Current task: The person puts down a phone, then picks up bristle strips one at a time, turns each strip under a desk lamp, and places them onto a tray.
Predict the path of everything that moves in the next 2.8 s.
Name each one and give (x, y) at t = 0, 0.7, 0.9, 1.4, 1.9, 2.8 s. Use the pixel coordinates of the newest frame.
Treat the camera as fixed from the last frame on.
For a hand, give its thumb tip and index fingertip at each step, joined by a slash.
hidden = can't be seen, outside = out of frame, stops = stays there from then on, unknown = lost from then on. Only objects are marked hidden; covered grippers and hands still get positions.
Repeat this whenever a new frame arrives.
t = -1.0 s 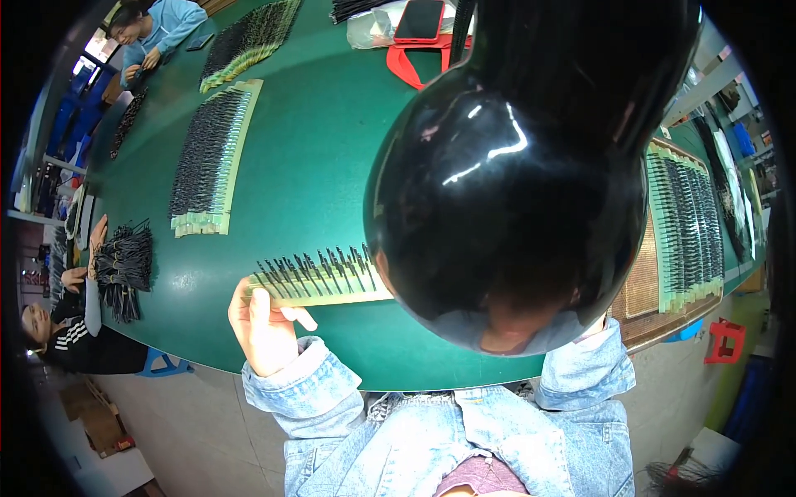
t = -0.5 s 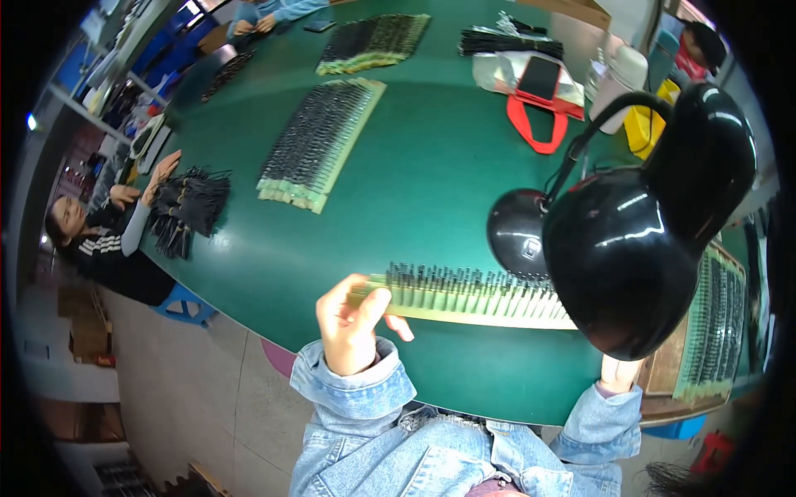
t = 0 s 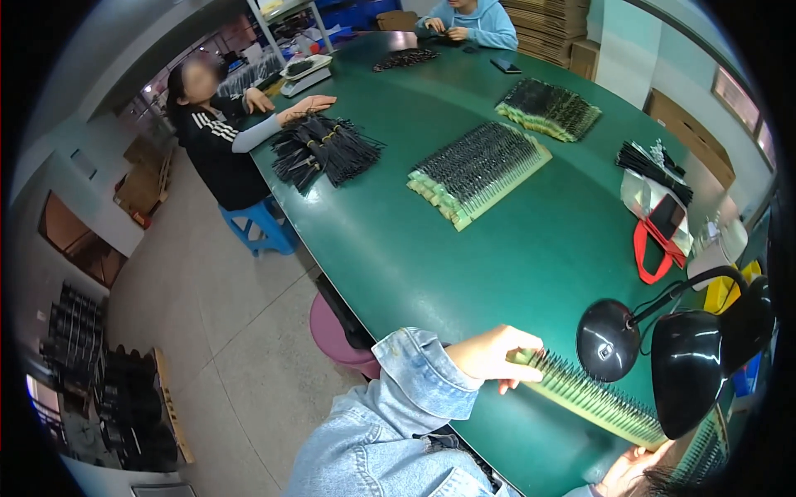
left hand: (539, 374)/(540, 368) (540, 395)/(531, 391) (542, 398)/(528, 397) (539, 390)/(529, 388) stops
right hand: (659, 429)/(666, 432) (684, 418)/(679, 432) (668, 434)/(665, 445) (668, 425)/(665, 438) (669, 425)/(672, 433) (681, 426)/(680, 436)

